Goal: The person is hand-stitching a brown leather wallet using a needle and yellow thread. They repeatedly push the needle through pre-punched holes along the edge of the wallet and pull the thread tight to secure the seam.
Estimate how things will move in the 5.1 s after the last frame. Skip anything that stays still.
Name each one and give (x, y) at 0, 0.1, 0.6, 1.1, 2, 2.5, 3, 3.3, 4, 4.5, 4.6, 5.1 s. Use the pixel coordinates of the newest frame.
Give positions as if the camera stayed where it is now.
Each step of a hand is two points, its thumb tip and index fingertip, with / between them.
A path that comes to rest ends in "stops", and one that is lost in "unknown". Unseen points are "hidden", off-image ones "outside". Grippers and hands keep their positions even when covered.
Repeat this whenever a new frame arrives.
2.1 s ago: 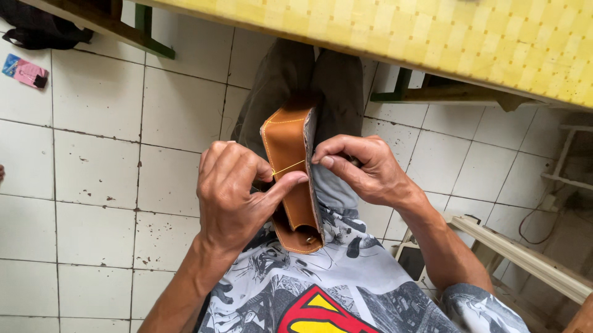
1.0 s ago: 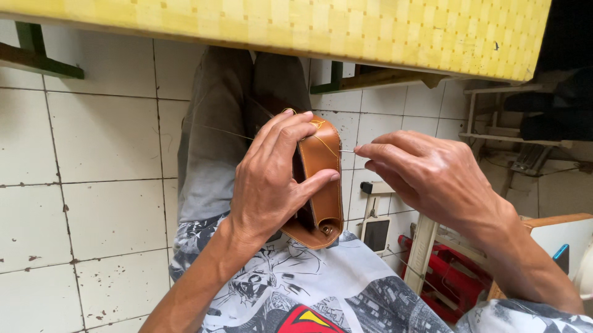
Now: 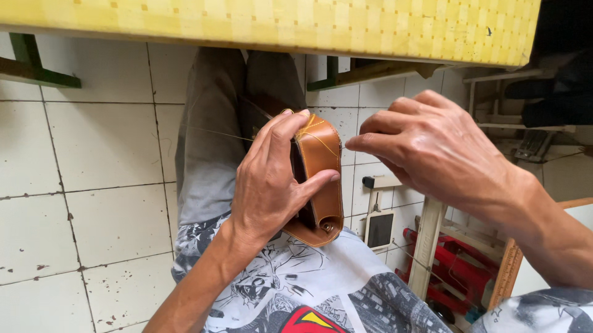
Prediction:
brown leather wallet: (313, 171) (313, 170) (311, 173) (324, 169) (244, 175) (223, 171) (221, 172) (220, 173) (273, 168) (298, 178) (299, 181) (286, 179)
stitching needle with dark handle: (347, 146) (349, 147) (342, 151) (348, 149) (258, 159) (217, 157) (214, 159) (211, 159) (308, 161) (340, 175) (338, 174) (332, 165)
yellow thread: (320, 139) (319, 138) (324, 156) (332, 156) (218, 142) (196, 135) (194, 136) (192, 137) (278, 157) (299, 153) (299, 152) (297, 166)
left hand: (336, 173)/(303, 116) (339, 190)/(299, 120) (322, 204)/(341, 145) (351, 195)/(345, 144) (194, 121)/(219, 144) (172, 122)/(191, 146) (171, 124)/(190, 147) (167, 123)/(187, 146) (266, 110)/(291, 144) (328, 183)/(304, 157) (324, 189)/(310, 157) (314, 179)/(300, 148)
right hand: (364, 154)/(352, 145) (374, 148)/(350, 147) (362, 150)/(347, 151) (370, 142)/(354, 148) (270, 173)/(263, 160) (232, 165)/(221, 154) (230, 165)/(218, 158) (226, 166)/(214, 156) (319, 165)/(310, 161) (347, 175)/(341, 172) (344, 176)/(339, 173) (335, 164)/(332, 163)

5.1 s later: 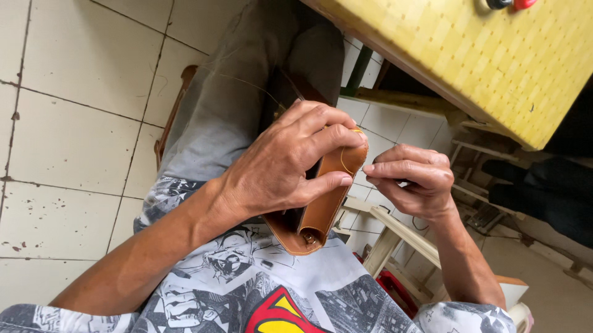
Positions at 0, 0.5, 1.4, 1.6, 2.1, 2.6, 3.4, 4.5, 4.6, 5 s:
brown leather wallet: (326, 168) (331, 162) (327, 142) (318, 141) (316, 138) (354, 144) (352, 143) (341, 139) (348, 156) (362, 162)
stitching needle with dark handle: (364, 172) (362, 170) (360, 165) (350, 163) (346, 166) (374, 171) (376, 170) (363, 170) (367, 170) (385, 166)
yellow thread: (344, 159) (344, 157) (340, 135) (332, 132) (331, 136) (357, 144) (357, 143) (347, 141) (356, 141) (349, 158)
left hand: (354, 179)/(359, 143) (357, 174)/(361, 143) (349, 163)/(344, 154) (338, 162)/(335, 154) (339, 163)/(336, 152) (369, 166)/(363, 164) (372, 161)/(365, 160) (358, 160)/(351, 156) (356, 170)/(369, 138) (379, 141)/(367, 150)
right hand: (367, 172)/(367, 170) (367, 170)/(365, 171) (362, 168)/(361, 164) (353, 168)/(352, 162) (351, 172)/(349, 169) (375, 172)/(374, 171) (379, 176)/(380, 170) (363, 175)/(367, 170) (368, 175)/(371, 170) (374, 171)/(375, 170)

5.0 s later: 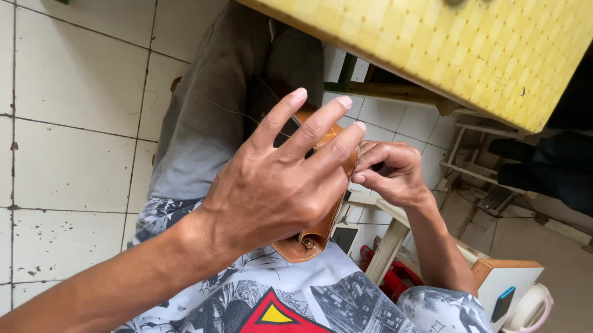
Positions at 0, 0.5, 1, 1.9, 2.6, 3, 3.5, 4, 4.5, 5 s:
brown leather wallet: (324, 180) (309, 168) (299, 177) (304, 172) (281, 184) stops
stitching needle with dark handle: (366, 170) (361, 171) (357, 173) (341, 174) (340, 177) (352, 168) (341, 165) (329, 162) (315, 159) (321, 153)
yellow thread: (328, 166) (314, 198) (292, 173) (314, 178) (327, 178) (341, 173) (374, 171) (311, 164) (258, 150) (246, 144)
left hand: (343, 155)/(335, 163) (292, 230)/(275, 246) (155, 135)/(140, 114) (315, 187)/(307, 187) (301, 185)/(296, 195) (302, 194)/(312, 195) (312, 174)/(307, 186) (245, 190)/(272, 187) (196, 150)/(213, 142) (161, 144)/(179, 134)
right hand: (355, 177)/(357, 175) (345, 179)/(349, 176) (342, 179)/(346, 176) (329, 181)/(331, 176) (340, 178)/(349, 173) (351, 174)/(351, 165) (417, 177)/(399, 173) (383, 186)/(371, 181) (300, 163)/(301, 138) (316, 155)/(308, 139)

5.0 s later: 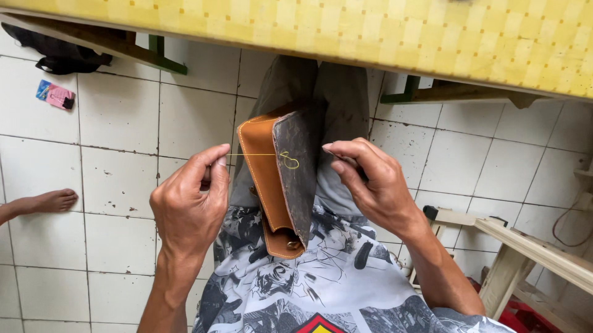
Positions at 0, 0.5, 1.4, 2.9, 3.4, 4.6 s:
brown leather wallet: (283, 176) (283, 176) (289, 174) (313, 214) (262, 204) (248, 183)
stitching needle with dark handle: (339, 157) (328, 157) (343, 163) (413, 178) (479, 198) (303, 183)
yellow thread: (278, 155) (288, 158) (306, 161) (333, 209) (270, 189) (263, 187)
left hand: (215, 159)/(226, 150) (234, 160)/(232, 145) (273, 153)/(269, 156) (292, 214)/(291, 216) (225, 195)/(224, 199) (232, 195)/(238, 192)
right hand: (335, 159)/(325, 146) (315, 162)/(315, 155) (329, 171)/(334, 176) (405, 166)/(409, 171) (468, 199)/(474, 198) (281, 196)/(287, 189)

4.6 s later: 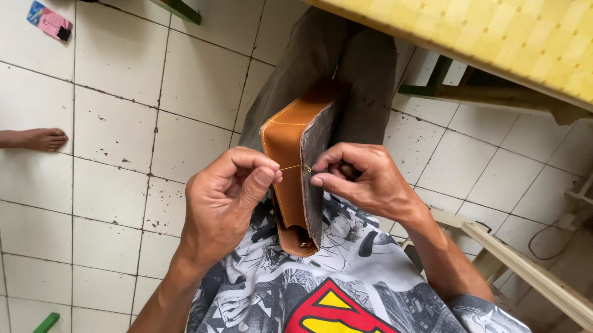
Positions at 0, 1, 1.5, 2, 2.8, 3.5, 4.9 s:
brown leather wallet: (298, 166) (298, 166) (298, 166) (271, 170) (319, 174) (367, 184) (373, 185)
stitching needle with dark handle: (338, 169) (312, 165) (318, 165) (284, 132) (371, 155) (443, 195) (425, 179)
yellow thread: (296, 167) (276, 167) (262, 170) (233, 159) (385, 177) stops
left hand: (269, 174)/(273, 171) (261, 169)/(259, 154) (264, 169)/(250, 164) (239, 153)/(232, 170) (316, 181)/(303, 137) (392, 195)/(405, 146) (393, 191)/(408, 171)
right hand: (312, 179)/(319, 173) (300, 172)/(308, 171) (311, 173)/(313, 164) (260, 132)/(273, 131) (353, 155)/(364, 153) (434, 203)/(440, 189) (427, 188)/(427, 180)

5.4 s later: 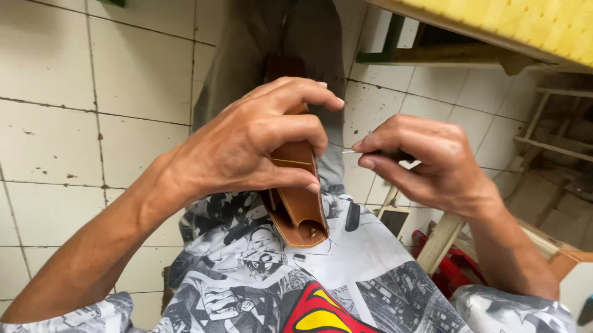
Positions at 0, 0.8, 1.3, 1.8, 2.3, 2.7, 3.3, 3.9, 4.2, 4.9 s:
brown leather wallet: (295, 159) (213, 153) (209, 153) (209, 155) (208, 154) (230, 163) (281, 175) (280, 175) (283, 172) (289, 167)
stitching needle with dark handle: (358, 152) (198, 158) (193, 159) (193, 162) (193, 164) (246, 165) (344, 160) (343, 161) (343, 159) (348, 157)
left hand: (318, 185)/(312, 156) (191, 192)/(183, 152) (188, 192)/(177, 150) (189, 193)/(178, 153) (191, 192)/(182, 154) (239, 194)/(232, 145) (314, 178)/(303, 145) (315, 168)/(309, 151) (322, 168)/(316, 145) (330, 164)/(325, 138)
right hand: (360, 161)/(359, 150) (220, 166)/(203, 151) (215, 168)/(196, 154) (214, 170)/(197, 157) (217, 170)/(197, 158) (269, 169)/(250, 163) (345, 166)/(343, 159) (349, 167)/(345, 158) (347, 164)/(346, 157) (354, 155)/(350, 156)

